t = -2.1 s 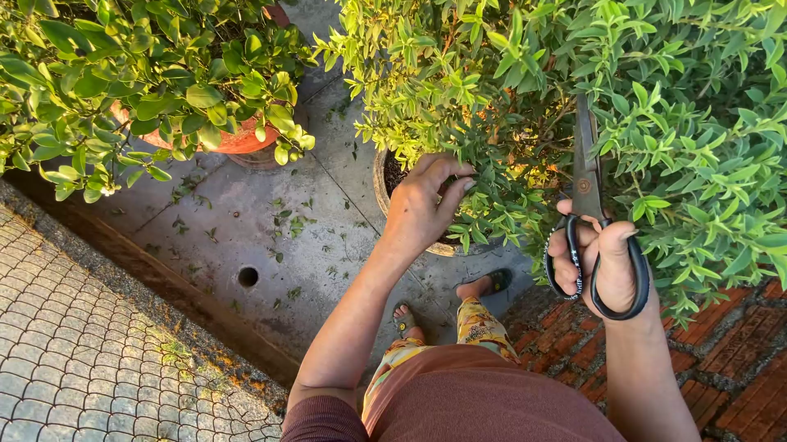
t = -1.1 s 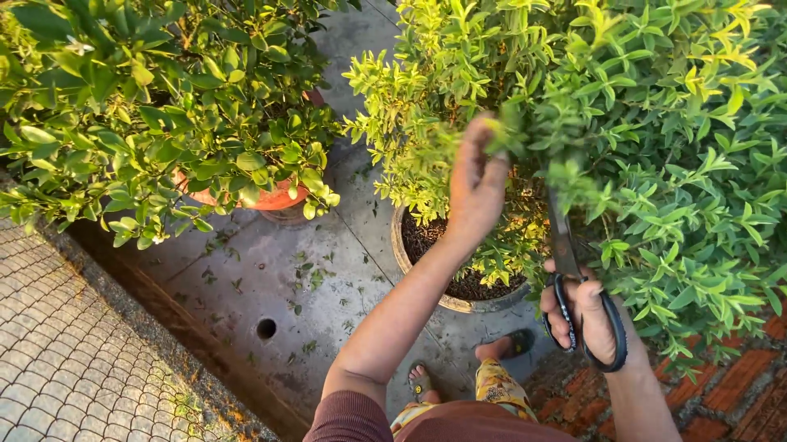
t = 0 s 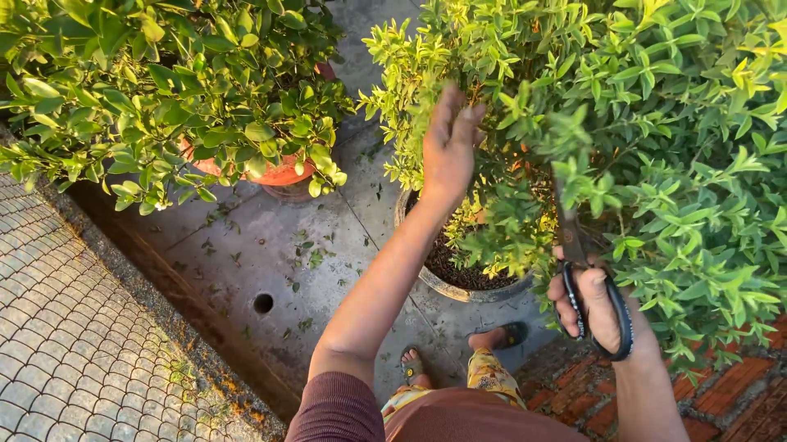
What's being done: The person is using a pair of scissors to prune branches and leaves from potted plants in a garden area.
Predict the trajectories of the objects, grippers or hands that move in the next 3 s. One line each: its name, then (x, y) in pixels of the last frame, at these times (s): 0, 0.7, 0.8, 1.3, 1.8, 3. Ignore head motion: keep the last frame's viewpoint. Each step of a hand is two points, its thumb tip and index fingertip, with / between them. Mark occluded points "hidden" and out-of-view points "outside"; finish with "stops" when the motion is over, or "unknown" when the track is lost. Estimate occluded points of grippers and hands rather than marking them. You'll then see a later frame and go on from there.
black-handled scissors: (574, 255) (532, 186) (530, 176) (516, 149) (546, 246) (569, 274)
left hand: (469, 113)/(452, 84) (478, 63)/(478, 63) (477, 64)/(477, 64) (473, 69)/(474, 71) (294, 217)/(293, 211) (482, 248)/(482, 239)
right hand: (596, 273)/(560, 251) (552, 192)/(519, 199) (549, 181)/(519, 188) (518, 156)/(506, 166) (602, 283)/(527, 251) (604, 312)/(556, 276)

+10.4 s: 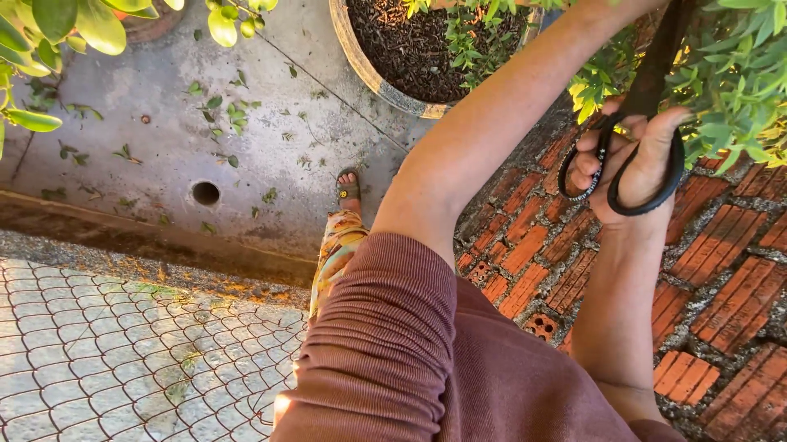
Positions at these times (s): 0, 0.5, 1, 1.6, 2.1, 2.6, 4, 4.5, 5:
black-handled scissors: (643, 98) (637, 93) (639, 160) (646, 188) (635, 161) (631, 128) (613, 108) (588, 212) (669, 274)
right hand: (693, 124)/(612, 122) (671, 111)/(612, 118) (675, 187)/(621, 170) (667, 215)/(628, 199) (693, 170)/(606, 174) (698, 141)/(610, 154) (663, 110)/(583, 120) (618, 228)/(569, 204) (690, 302)/(634, 263)

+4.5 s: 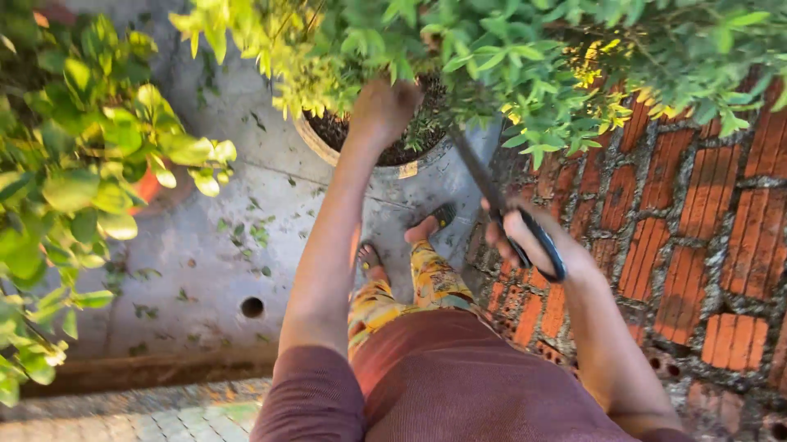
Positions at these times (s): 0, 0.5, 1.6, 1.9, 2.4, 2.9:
black-handled scissors: (498, 204) (596, 224) (586, 170) (593, 163) (585, 154) (595, 204)
left hand: (412, 86)/(409, 88) (494, 174)/(488, 150) (540, 34)/(532, 30) (541, 35)/(534, 35) (547, 38)/(533, 49) (506, 217)/(507, 207)
right hand: (516, 210)/(489, 201) (618, 242)/(570, 225) (606, 188)/(563, 172) (608, 176)/(571, 164) (581, 179)/(565, 162) (615, 223)/(576, 200)

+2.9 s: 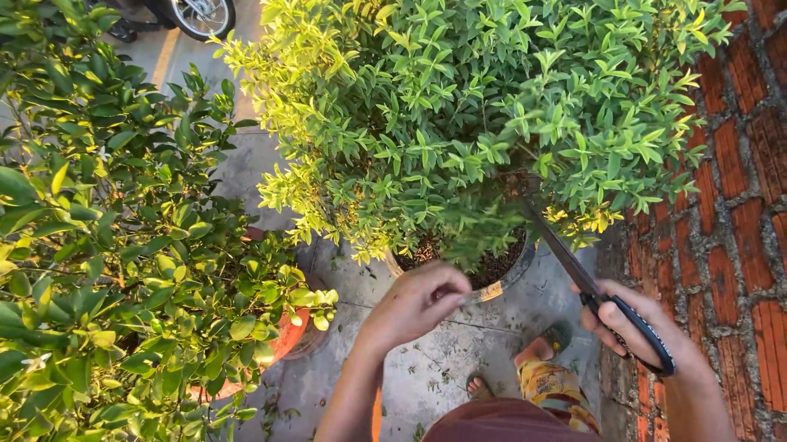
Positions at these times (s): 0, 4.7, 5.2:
black-handled scissors: (589, 290) (526, 207) (495, 245)
right hand: (606, 304)/(578, 289) (533, 219)/(537, 219) (489, 253)/(500, 247)

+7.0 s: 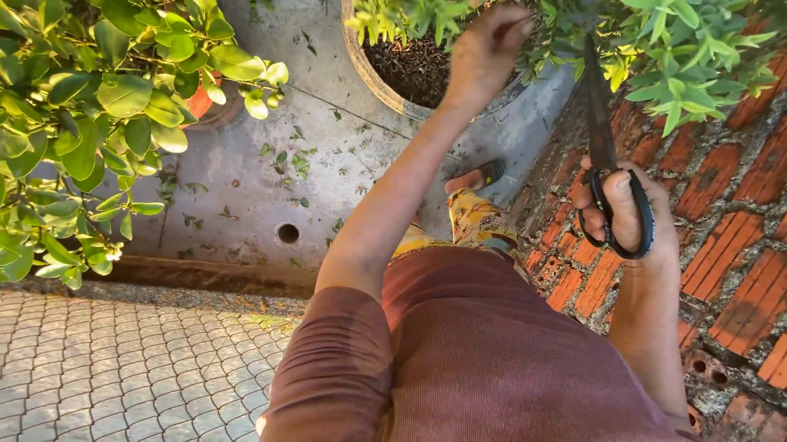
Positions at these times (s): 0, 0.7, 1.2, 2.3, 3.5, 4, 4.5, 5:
black-handled scissors: (603, 157) (616, 84) (603, 72) (546, 107) (730, 81) outside outside outside
left hand: (526, 28)/(523, 19) outside outside (465, 13)/(459, 2) outside outside unknown
right hand: (622, 177)/(590, 163) (654, 105)/(602, 102) (636, 86)/(589, 93) (570, 133)/(538, 121) (685, 146)/(742, 66) outside outside outside

